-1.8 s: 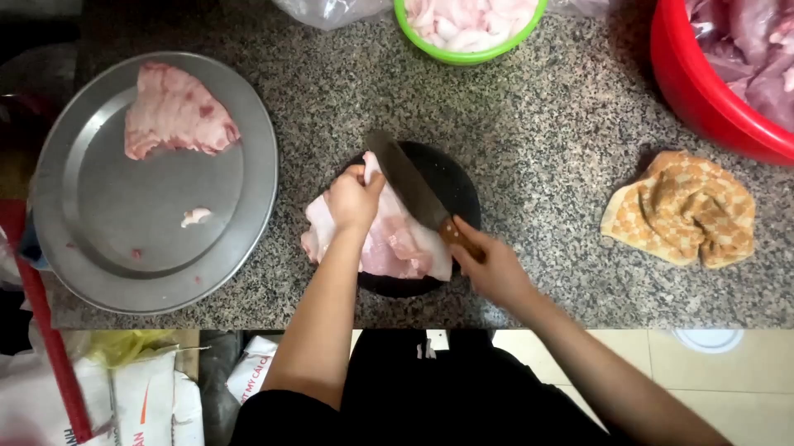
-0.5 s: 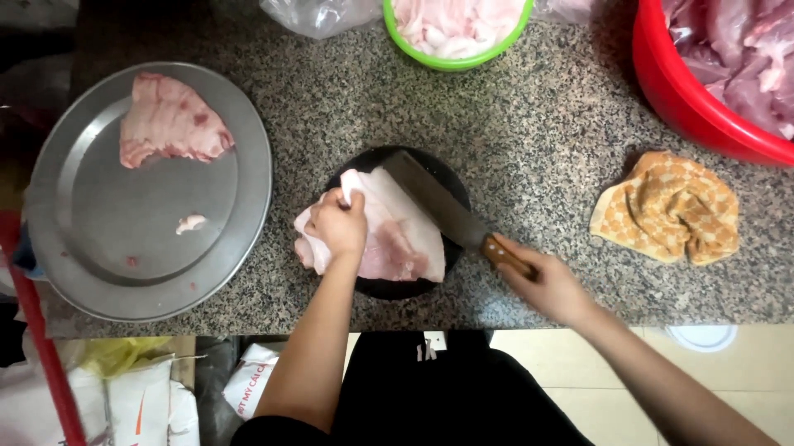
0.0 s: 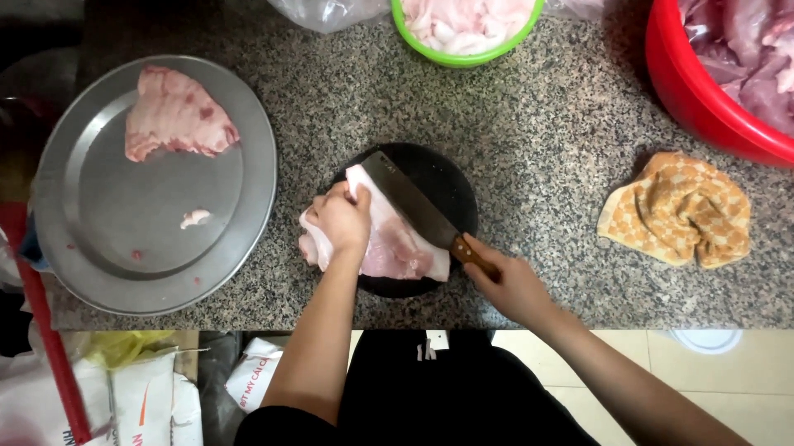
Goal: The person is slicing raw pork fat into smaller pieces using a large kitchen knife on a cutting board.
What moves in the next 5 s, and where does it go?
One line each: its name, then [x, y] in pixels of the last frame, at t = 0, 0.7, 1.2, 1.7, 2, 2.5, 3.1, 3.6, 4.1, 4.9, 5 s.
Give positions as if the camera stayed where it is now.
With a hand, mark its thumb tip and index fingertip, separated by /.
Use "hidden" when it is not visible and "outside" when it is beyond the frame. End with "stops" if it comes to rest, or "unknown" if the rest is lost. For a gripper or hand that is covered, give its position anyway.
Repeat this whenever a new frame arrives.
large kitchen knife with wooden handle: [428, 218] [418, 209] [470, 264] [520, 292] [518, 334] [486, 344] [479, 271] [539, 230] [455, 196] [494, 268] [503, 285]
pale slab of pork fat: [380, 235] [381, 236] [380, 231] [374, 227] [378, 232] [375, 228] [384, 218] [396, 222] stops
left hand: [361, 189]/[353, 192] [364, 188]/[354, 189] [358, 194]/[349, 194] [391, 272]/[423, 253] [398, 290]/[410, 257] [382, 254]/[401, 243] [424, 240]/[425, 228] [456, 245]/[450, 215] [448, 246]/[445, 246] [443, 229]/[402, 203] [440, 230]/[398, 203]
right hand: [463, 270]/[462, 238] [452, 255]/[448, 234] [525, 303]/[511, 279] [566, 359]/[560, 318] [580, 392]/[563, 353] [540, 400]/[527, 364] [501, 309]/[502, 279] [553, 304]/[565, 262] [489, 254]/[490, 222] [541, 323]/[528, 292] [551, 341]/[534, 303]

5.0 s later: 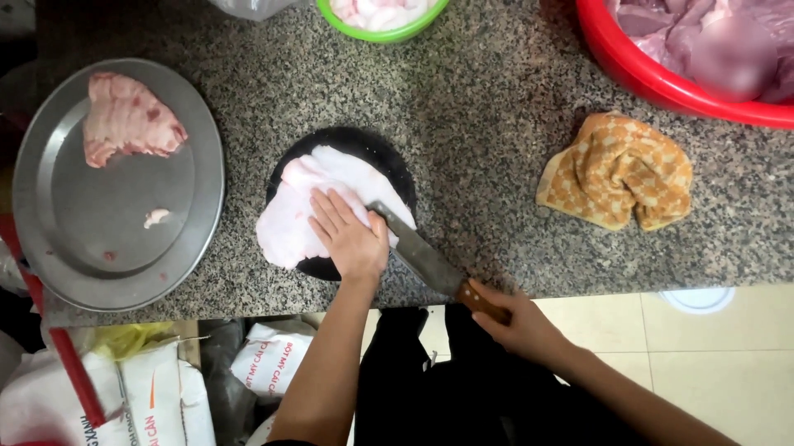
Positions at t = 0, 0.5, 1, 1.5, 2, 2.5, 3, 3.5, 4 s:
large kitchen knife with wooden handle: [432, 265] [484, 298] [381, 219] [376, 226] [368, 215] [413, 288] [490, 304] [560, 417] outside
left hand: [372, 214]/[327, 192] [355, 225]/[352, 189] [346, 205]/[320, 217] [342, 213]/[334, 220] [340, 212]/[335, 226] [338, 216]/[333, 230] [315, 230]/[293, 228] [336, 238]/[342, 215] [328, 245]/[338, 220]
right hand: [476, 317]/[465, 281] [534, 365]/[529, 322] [423, 277]/[424, 247] [412, 280]/[414, 247] [409, 272]/[406, 263] [458, 351]/[454, 312] [498, 382]/[517, 348] outside outside

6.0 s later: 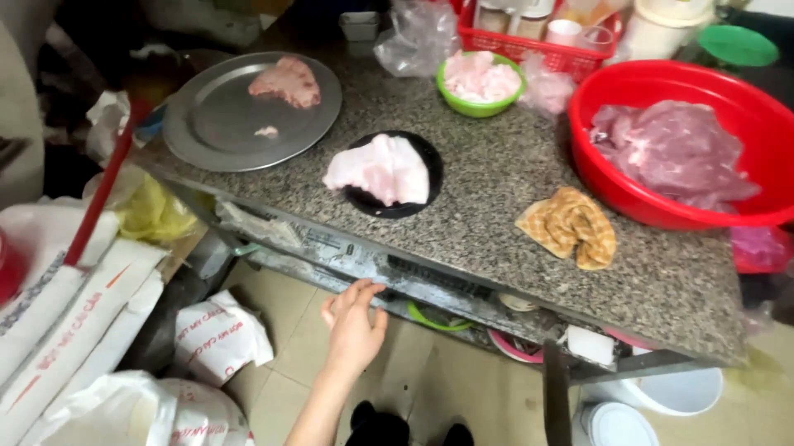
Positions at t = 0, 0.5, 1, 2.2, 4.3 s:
large kitchen knife with wooden handle: hidden [505, 325] [471, 259] [302, 180] [308, 77]
left hand: [377, 314]/[384, 291] [254, 325]/[256, 304] [163, 352]/[162, 332] [138, 376]/[140, 378] [194, 115]/[193, 122]

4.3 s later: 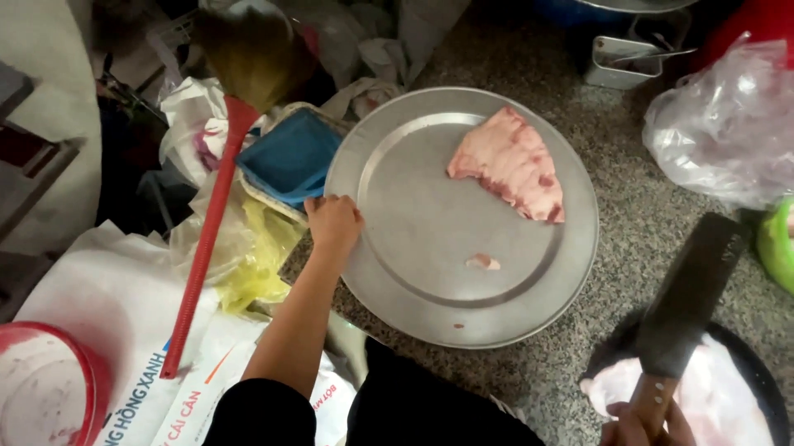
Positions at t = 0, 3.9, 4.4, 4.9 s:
large kitchen knife with wooden handle: [676, 322] hidden outside outside
left hand: [354, 210]/[349, 217] outside outside outside

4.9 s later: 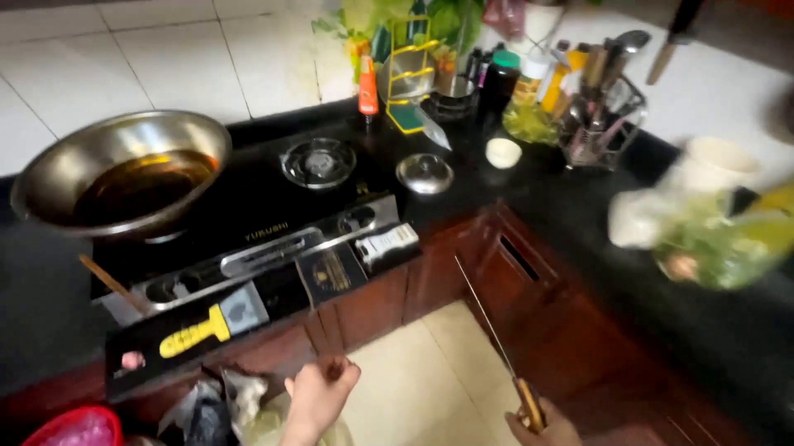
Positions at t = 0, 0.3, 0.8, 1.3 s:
large kitchen knife with wooden handle: [499, 344] [440, 195] [385, 161] [421, 95]
small steel lid: [424, 173] [424, 173] [424, 171] [454, 125]
left hand: [352, 370]/[346, 383] [349, 303]/[347, 303] [420, 207]/[422, 212] [440, 167]/[430, 167]
right hand: [511, 419]/[524, 420] [467, 237]/[474, 232] [427, 171]/[430, 162] [457, 123]/[462, 116]

